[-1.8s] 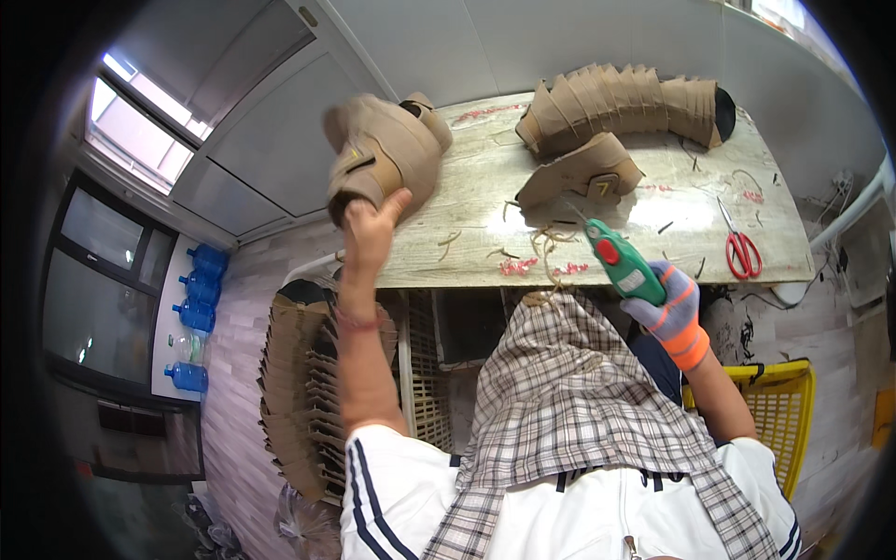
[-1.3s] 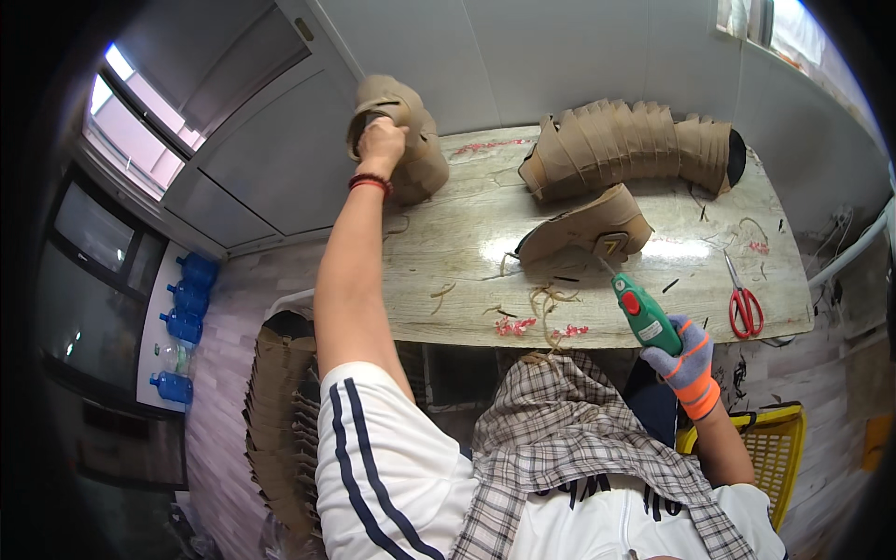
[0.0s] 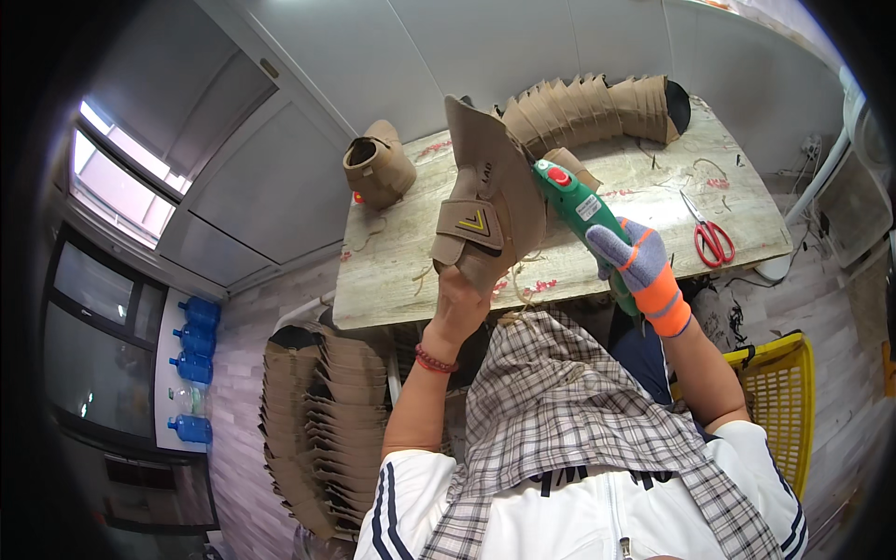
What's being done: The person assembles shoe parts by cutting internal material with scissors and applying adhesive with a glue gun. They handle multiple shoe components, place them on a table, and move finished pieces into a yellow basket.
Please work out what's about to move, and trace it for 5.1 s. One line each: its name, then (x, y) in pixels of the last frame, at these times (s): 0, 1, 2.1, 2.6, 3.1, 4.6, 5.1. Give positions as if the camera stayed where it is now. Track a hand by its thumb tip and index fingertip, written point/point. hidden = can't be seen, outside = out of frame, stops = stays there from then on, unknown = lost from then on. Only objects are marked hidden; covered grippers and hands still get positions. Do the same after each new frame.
green electric scissors: (581, 209) (567, 278) (532, 275) (538, 237) (626, 206) (615, 259) (608, 277)
tan shoe upper: (490, 193) (435, 249) (405, 241) (410, 213) (372, 139) (377, 149) (377, 149)
tan shoe upper: (571, 167) (571, 167) (571, 167) (571, 167) (571, 167) (466, 238) (483, 253)
left hand: (500, 270)/(495, 253) (385, 242)/(397, 230) (347, 251)/(361, 229) (411, 237)/(404, 231) (385, 161)/(362, 143) (405, 228)/(418, 216) (414, 244)/(423, 231)
right hand: (591, 231)/(599, 248) (575, 314)/(596, 278) (541, 318)/(559, 279) (545, 276)/(555, 257) (633, 235)/(631, 226) (620, 292)/(644, 265) (616, 307)/(637, 278)

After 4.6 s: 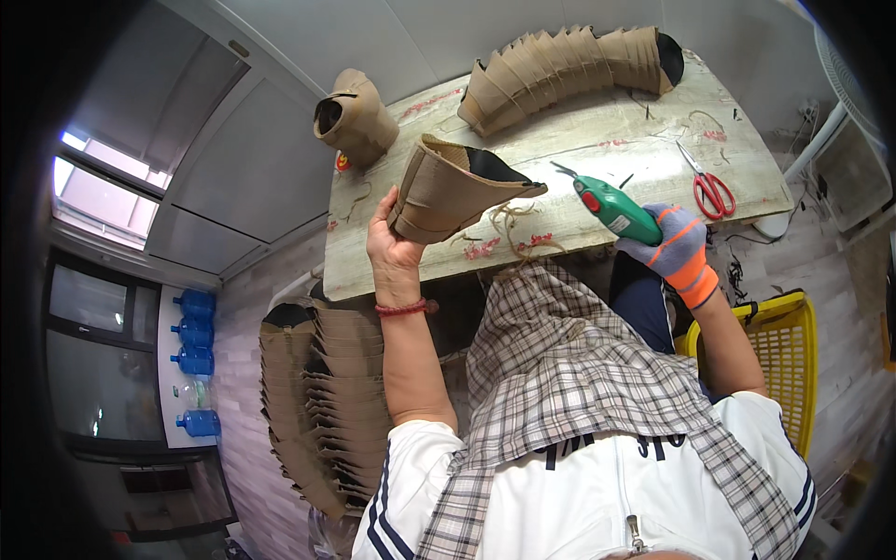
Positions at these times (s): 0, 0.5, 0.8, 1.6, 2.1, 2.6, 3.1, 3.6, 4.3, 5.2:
green electric scissors: (613, 210) (606, 229) (607, 235) (600, 239) (595, 234) (580, 224) (569, 204) (566, 181) (624, 169) (653, 183)
tan shoe upper: (451, 190) (466, 202) (475, 203) (482, 205) (485, 202) (481, 181) (468, 162) (464, 152) (308, 108) (359, 113)
left hand: (389, 190)/(401, 177) (399, 206)/(408, 191) (406, 203)/(419, 189) (411, 205)/(428, 190) (415, 201)/(431, 185) (424, 203)/(437, 181) (466, 208)/(457, 186) (502, 222)/(501, 213) (321, 152)/(311, 135) (430, 119)/(428, 117)
right hand: (619, 244)/(644, 216) (615, 260)/(637, 229) (619, 268)/(635, 235) (615, 273)/(629, 235) (607, 269)/(622, 230) (590, 264)/(608, 225) (575, 243)/(592, 221) (572, 212)/(585, 208) (627, 189)/(633, 198) (650, 201)/(655, 206)

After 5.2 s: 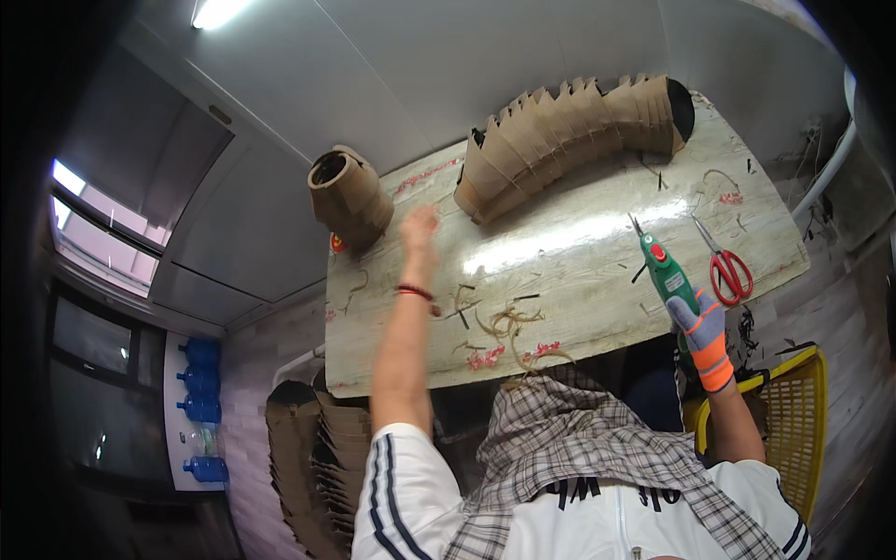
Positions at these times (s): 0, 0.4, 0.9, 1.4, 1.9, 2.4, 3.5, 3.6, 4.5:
green electric scissors: (668, 277) (660, 283) (597, 323) (612, 322) (622, 305) (632, 333) (598, 358) (592, 356) (619, 294)
nested tan shoe uppers: (483, 185) (494, 180) (471, 282) (498, 281) (508, 288) (443, 326) (475, 322) (473, 322) (325, 172)
left hand: (423, 205)/(420, 202) (507, 214)/(497, 226) (448, 345)/(437, 310) (519, 359)/(514, 349) (527, 379)/(527, 371) (369, 335)/(387, 317) (402, 332)/(423, 313) (402, 340)/(423, 316) (344, 169)/(329, 160)
right hand: (665, 301)/(669, 301) (661, 310)/(668, 312) (604, 361)/(624, 335) (615, 359)/(630, 348) (628, 337)/(633, 342) (633, 368)/(660, 335) (603, 398)/(626, 357) (594, 398)/(615, 359) (622, 332)/(636, 308)

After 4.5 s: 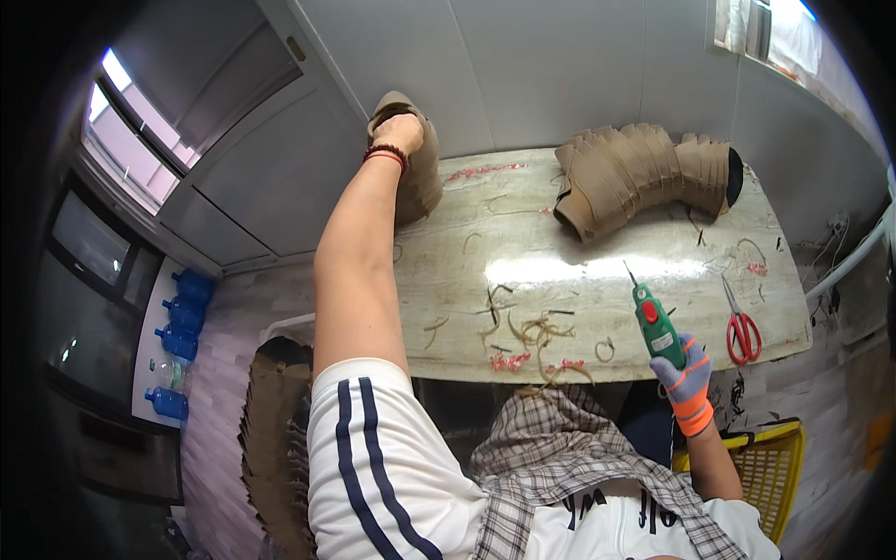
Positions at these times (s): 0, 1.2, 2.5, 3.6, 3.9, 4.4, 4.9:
green electric scissors: (657, 328) (646, 353) (649, 360) (626, 355) (660, 331) (671, 319) (697, 321)
nested tan shoe uppers: (403, 133) (424, 176) (424, 176) (424, 176) (424, 176) hidden hidden
nested tan shoe uppers: (588, 203) (546, 257) (495, 288) (522, 280) (451, 195) (401, 129) (417, 145)
left hand: (424, 137)/(411, 123) (555, 341)/(552, 317) (436, 285)/(450, 277) (493, 290)/(507, 269) (460, 273)/(435, 267) (421, 117)/(408, 104) (471, 167)/(463, 154)
right hand: (652, 362)/(667, 344) (639, 396)/(651, 378) (646, 391)/(673, 366) (622, 392)/(642, 364) (650, 366)/(666, 348) (667, 351)/(679, 341) (688, 350)/(699, 338)

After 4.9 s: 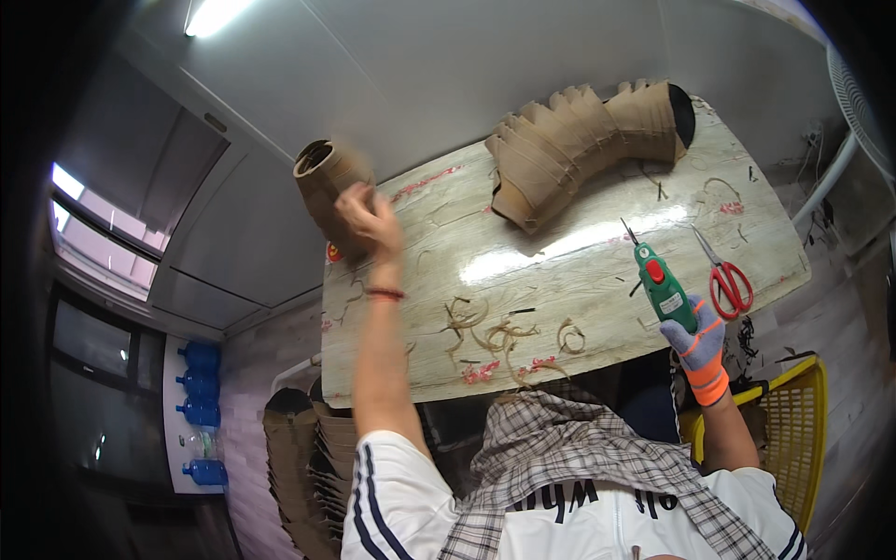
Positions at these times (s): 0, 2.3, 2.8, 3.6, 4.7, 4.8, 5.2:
green electric scissors: (664, 290) (606, 329) (618, 314) (626, 347) (580, 342) (573, 345) (566, 336)
nested tan shoe uppers: (526, 189) (485, 303) (497, 293) (445, 330) (438, 316) (425, 318) (443, 324)
left hand: (388, 193)/(375, 185) (512, 380)/(505, 365) (530, 387)/(525, 375) (367, 344)/(379, 330) (365, 346)/(382, 320) (352, 351)/(370, 321) (385, 355)/(401, 322)
right hand: (659, 325)/(671, 306) (607, 374)/(628, 352) (623, 344)/(629, 351) (629, 381)/(656, 349) (585, 385)/(602, 353) (579, 390)/(599, 354) (572, 383)/(594, 348)

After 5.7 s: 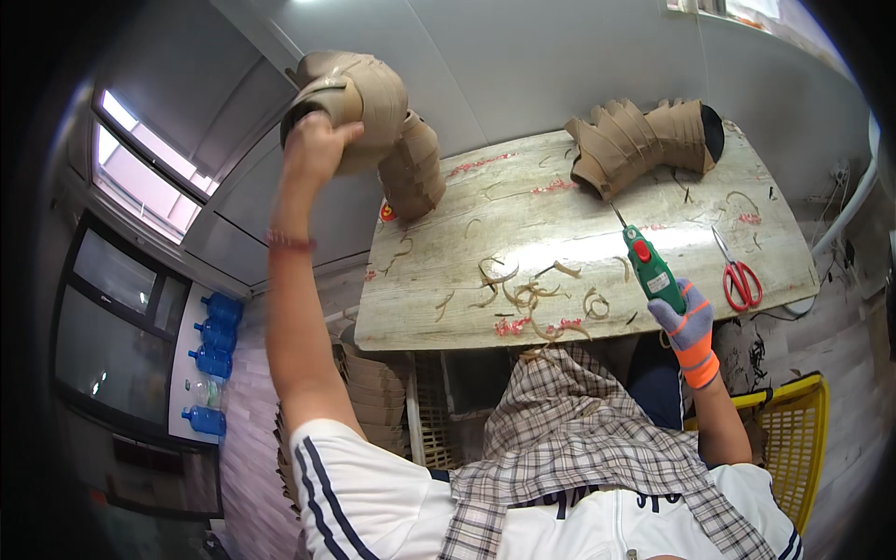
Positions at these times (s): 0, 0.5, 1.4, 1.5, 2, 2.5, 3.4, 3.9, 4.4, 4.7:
green electric scissors: (652, 272) (662, 265) (660, 294) (661, 302) (645, 313) (627, 312) (631, 264) (664, 249) (676, 248) (676, 248)
nested tan shoe uppers: (350, 109) (397, 118) (411, 148) (411, 148) (411, 148) (411, 148) (411, 148) (411, 148) hidden hidden
nested tan shoe uppers: hidden hidden (504, 250) (507, 254) (514, 261) (534, 256) (534, 223) (493, 181) (403, 106) (395, 87)
left hand: (361, 125)/(332, 130) (391, 114)/(376, 102) (431, 246)/(445, 231) (431, 252)/(445, 238) (444, 254)/(458, 245) (465, 254)/(490, 240) (550, 306)/(549, 300) (487, 273)/(461, 240) (393, 111)/(394, 110) (388, 99)/(377, 92)
right hand: (647, 304)/(660, 293) (658, 294)/(669, 285) (657, 330)/(684, 300) (659, 335)/(686, 308) (643, 348)/(672, 323) (621, 353)/(650, 322) (628, 295)/(640, 302) (667, 269)/(664, 280) (675, 262)/(676, 275) (674, 266)/(676, 272)

